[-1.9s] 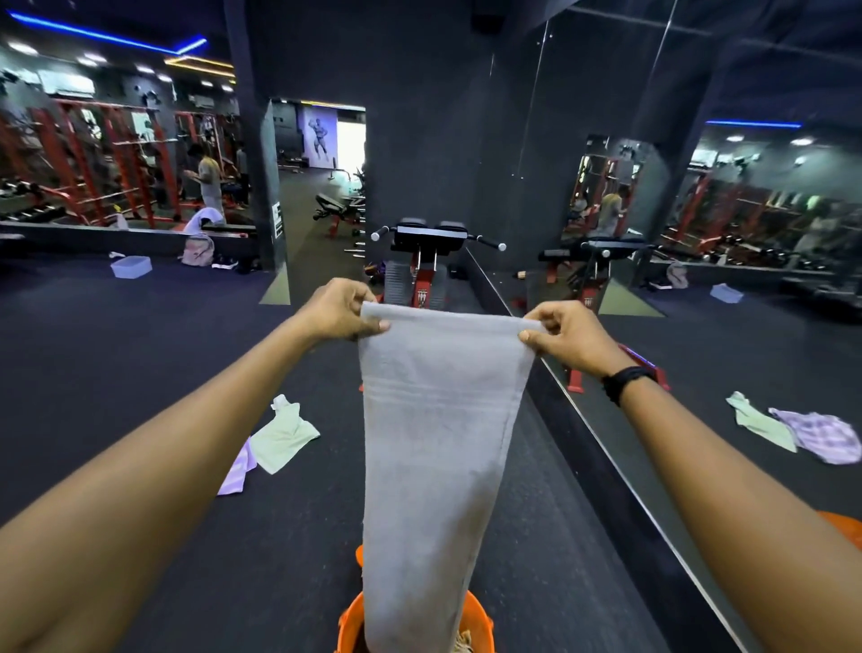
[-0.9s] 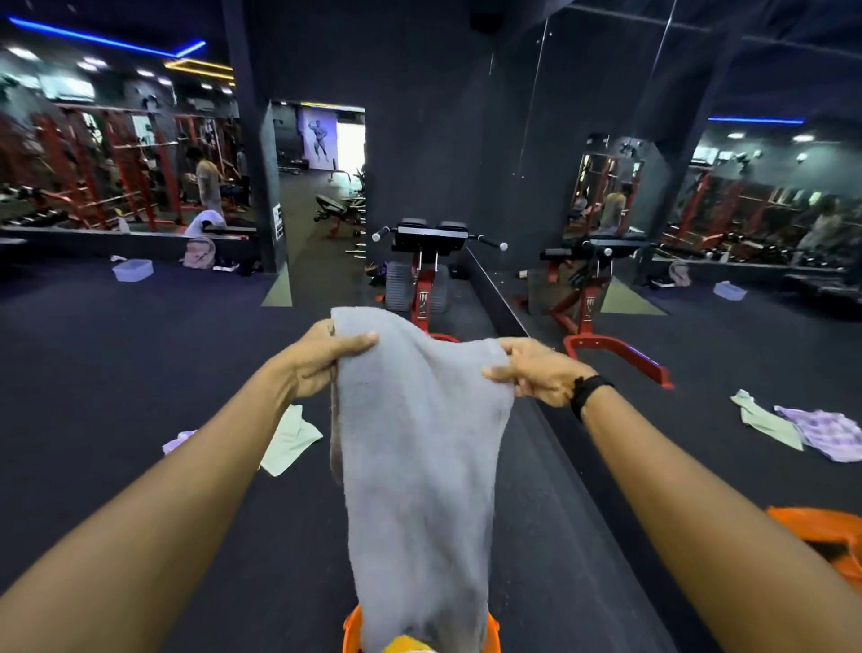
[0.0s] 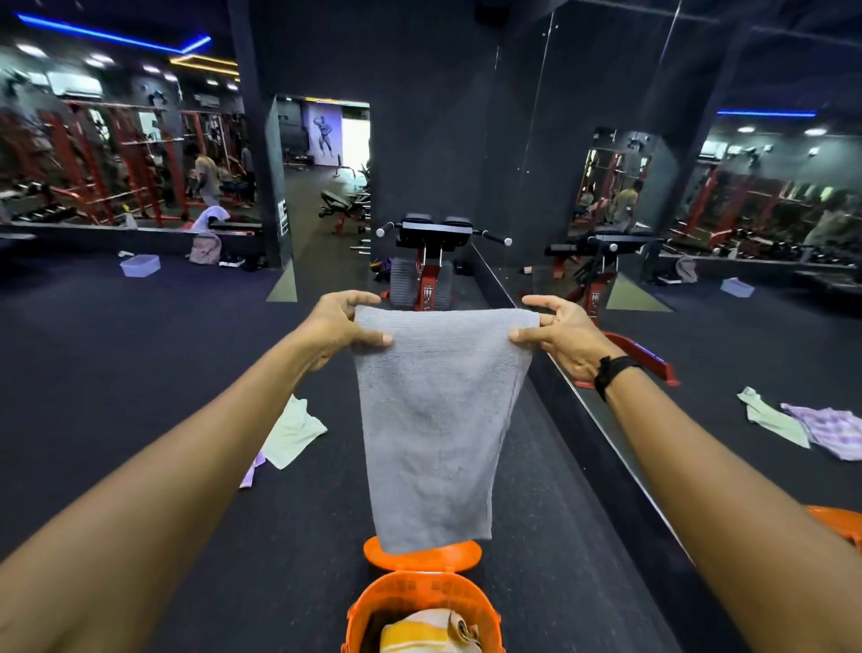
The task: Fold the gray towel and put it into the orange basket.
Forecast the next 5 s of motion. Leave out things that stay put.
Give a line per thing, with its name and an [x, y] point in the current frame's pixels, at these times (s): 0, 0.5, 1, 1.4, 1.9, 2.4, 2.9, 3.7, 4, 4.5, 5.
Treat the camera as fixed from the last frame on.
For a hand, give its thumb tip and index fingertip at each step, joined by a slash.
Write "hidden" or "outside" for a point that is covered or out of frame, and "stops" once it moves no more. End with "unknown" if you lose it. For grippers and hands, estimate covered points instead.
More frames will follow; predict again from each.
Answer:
gray towel: [436, 424] [439, 468] [437, 456] [434, 415] [444, 404] [436, 393] [439, 368] [439, 376] [458, 322] [445, 365] [462, 450]
left hand: [388, 342]/[381, 308] [380, 376]/[382, 359] [393, 374]/[369, 378] [401, 365]/[395, 352] [389, 356]/[368, 295] [378, 332]/[359, 300] [405, 346]/[389, 324] [374, 384]/[381, 345] [382, 352]/[381, 315] [362, 399]/[373, 339] [393, 459]/[374, 422]
right hand: [513, 340]/[521, 310] [512, 359]/[513, 351] [513, 375]/[527, 377] [502, 364]/[489, 358] [502, 369]/[508, 308] [501, 354]/[501, 344] [498, 349]/[490, 331] [501, 381]/[492, 347] [541, 324]/[487, 360] [492, 357]/[492, 356] [477, 424]/[491, 415]

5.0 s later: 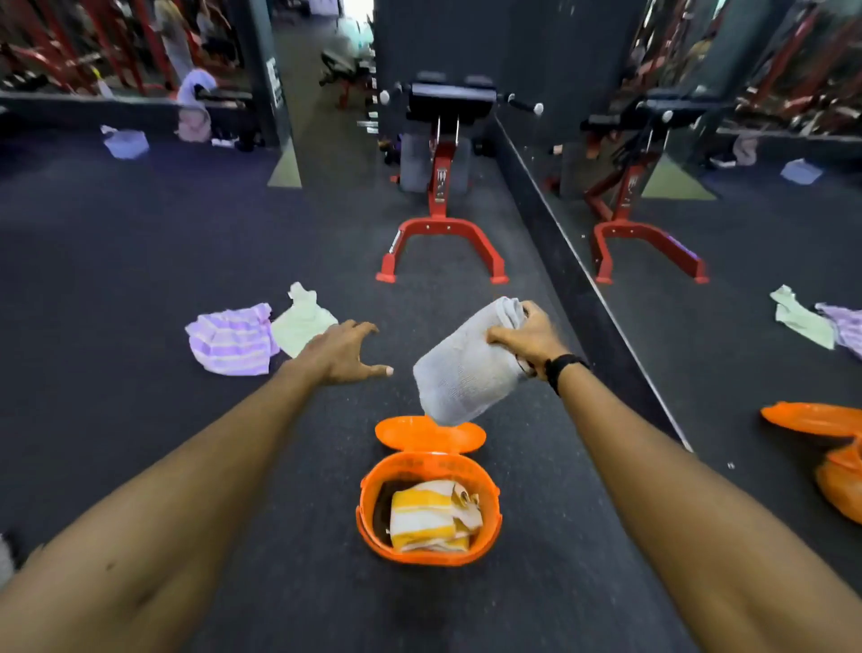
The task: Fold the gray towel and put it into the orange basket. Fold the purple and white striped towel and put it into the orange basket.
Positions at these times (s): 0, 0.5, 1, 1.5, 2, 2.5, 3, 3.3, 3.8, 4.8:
gray towel: [469, 364] [497, 461] [428, 509] [428, 509] hidden hidden hidden hidden hidden hidden
left hand: [392, 370]/[373, 329] [395, 452]/[384, 425] [396, 471]/[387, 452] [411, 349]/[397, 330] [472, 152]/[442, 113] [592, 126]/[567, 76] outside unknown
right hand: [488, 335]/[504, 324] [491, 444]/[503, 436] [464, 483]/[473, 468] [478, 344]/[491, 328] [595, 162]/[620, 137] [788, 155]/[843, 119] unknown

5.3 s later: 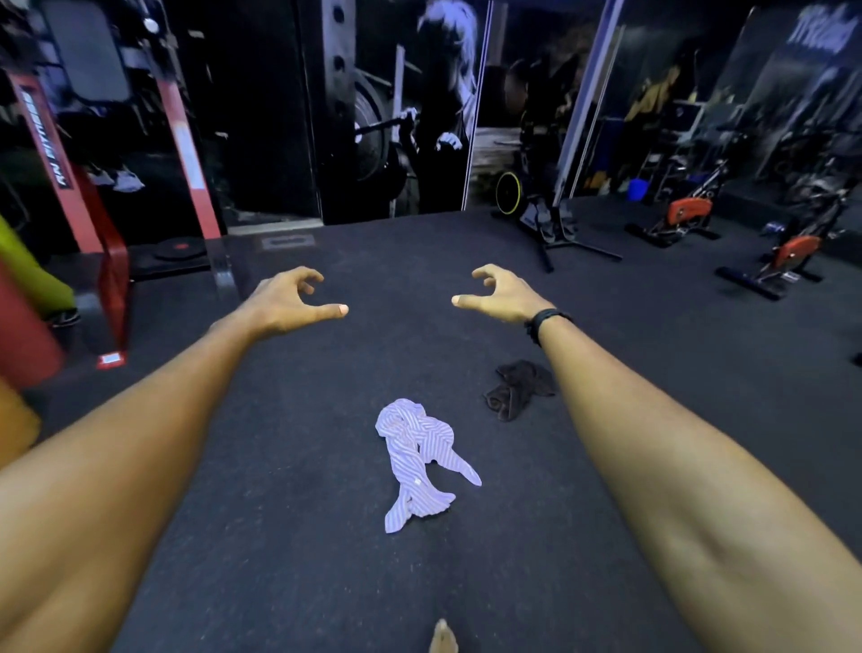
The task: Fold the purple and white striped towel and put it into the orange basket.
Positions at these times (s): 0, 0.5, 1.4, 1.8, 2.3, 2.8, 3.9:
purple and white narrow-striped towel: [418, 455] [418, 455] [418, 455] [412, 448] [427, 384] [391, 292] outside
left hand: [351, 304]/[328, 279] [403, 279]/[390, 272] [404, 443]/[398, 440] [397, 447]/[392, 443] [393, 329]/[386, 326] [316, 195]/[301, 190] unknown
right hand: [452, 295]/[473, 274] [458, 288]/[471, 283] [437, 476]/[441, 477] [422, 484]/[427, 487] [420, 335]/[424, 332] [365, 191]/[364, 188] outside

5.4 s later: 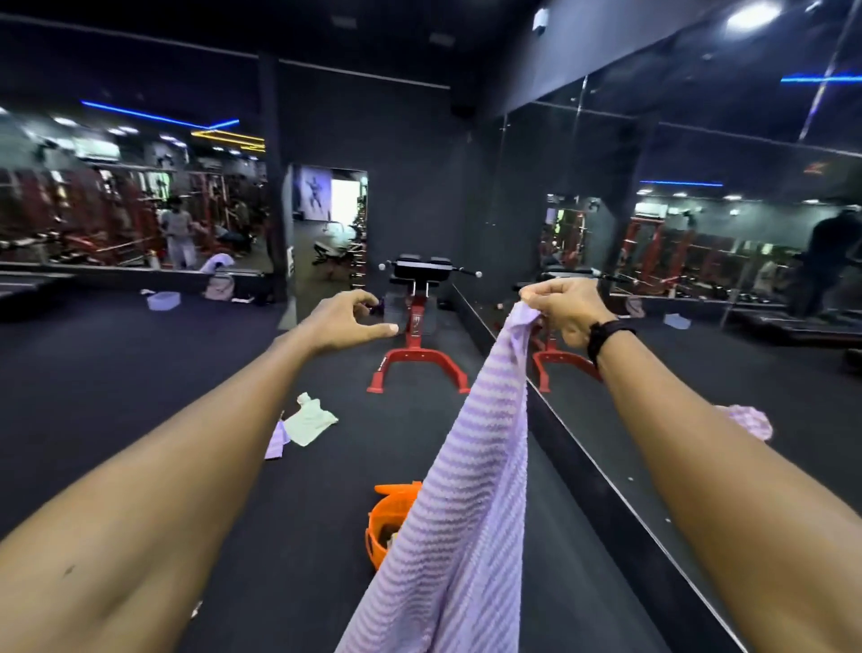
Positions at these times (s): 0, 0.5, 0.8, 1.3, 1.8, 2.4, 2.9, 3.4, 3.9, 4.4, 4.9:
purple and white narrow-striped towel: [465, 518] [411, 357] [420, 342] [451, 303] [451, 284] [437, 292] [438, 305] [440, 301] [446, 307] [433, 307] [442, 295]
left hand: [398, 328]/[381, 306] [440, 296]/[429, 292] [435, 275]/[438, 277] [453, 267]/[445, 265] [449, 251]/[445, 260] [391, 301]/[396, 301] [439, 287]/[439, 283] [397, 300]/[398, 294] [405, 307]/[411, 306] [419, 302]/[424, 293] [402, 327]/[403, 324]
right hand: [518, 305]/[519, 300] [445, 279]/[448, 270] [454, 278]/[453, 276] [451, 255]/[455, 254] [444, 258]/[458, 258] [484, 226]/[490, 238] [449, 291]/[448, 275] [459, 264]/[469, 270] [467, 274]/[474, 272] [429, 289]/[438, 294] [452, 272]/[453, 269]

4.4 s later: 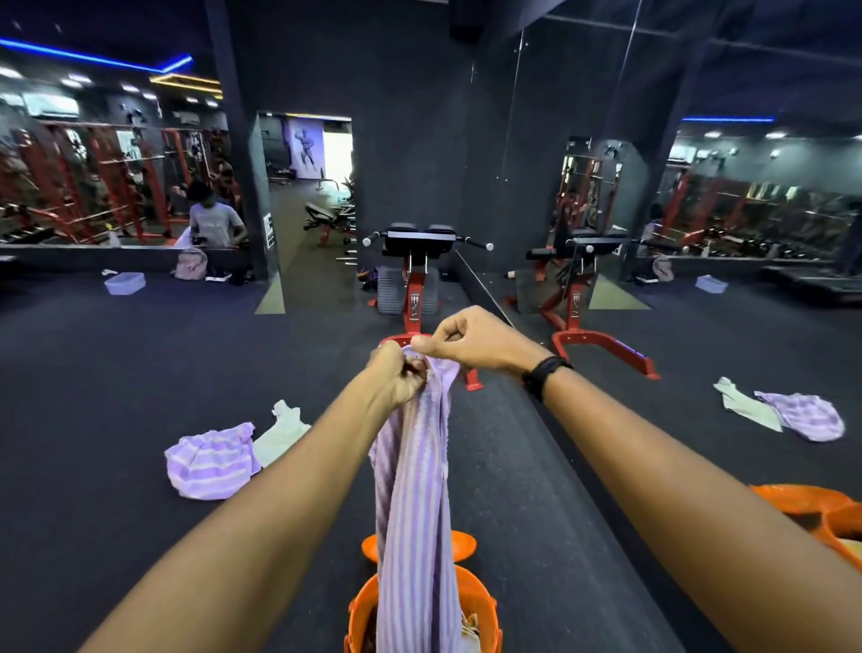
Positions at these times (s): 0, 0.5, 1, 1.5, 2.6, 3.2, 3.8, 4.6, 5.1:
purple and white narrow-striped towel: [415, 498] [442, 455] [431, 450] [429, 444] [438, 465] [435, 459] [418, 461] [454, 436] [462, 437]
left hand: [398, 366]/[407, 352] [366, 414]/[367, 410] [287, 332]/[307, 311] [330, 261]/[328, 290] [466, 336]/[432, 358] [435, 331]/[451, 312] [413, 338]/[426, 329] [414, 310]/[419, 302] [460, 365]/[454, 332]
right hand: [415, 357]/[435, 364] [467, 325]/[470, 317] [549, 305]/[548, 308] [566, 299]/[569, 296] [471, 321]/[477, 317] [481, 362]/[484, 336] [468, 388]/[467, 364] [503, 304]/[514, 273] [492, 355]/[486, 332]

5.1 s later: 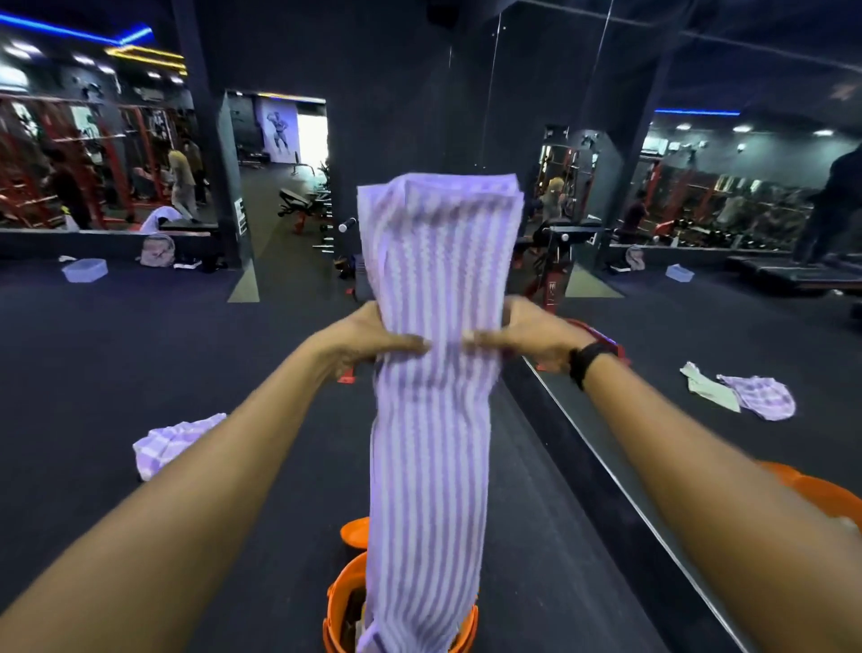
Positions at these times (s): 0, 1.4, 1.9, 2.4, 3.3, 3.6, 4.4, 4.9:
purple and white narrow-striped towel: [434, 417] [429, 446] [408, 457] [397, 466] [427, 464] [411, 460] [408, 459] [408, 401]
left hand: [431, 346]/[426, 314] [418, 383]/[410, 386] [385, 289]/[396, 299] [394, 309]/[392, 304] [405, 321]/[394, 319] [406, 332]/[364, 325] [399, 338]/[372, 332] [371, 281]/[372, 274]
right hand: [462, 336]/[458, 313] [458, 335]/[450, 332] [442, 355]/[433, 343] [429, 351]/[424, 337] [458, 325]/[454, 317] [459, 320]/[460, 314] [447, 334]/[462, 335] [461, 316]/[456, 292]

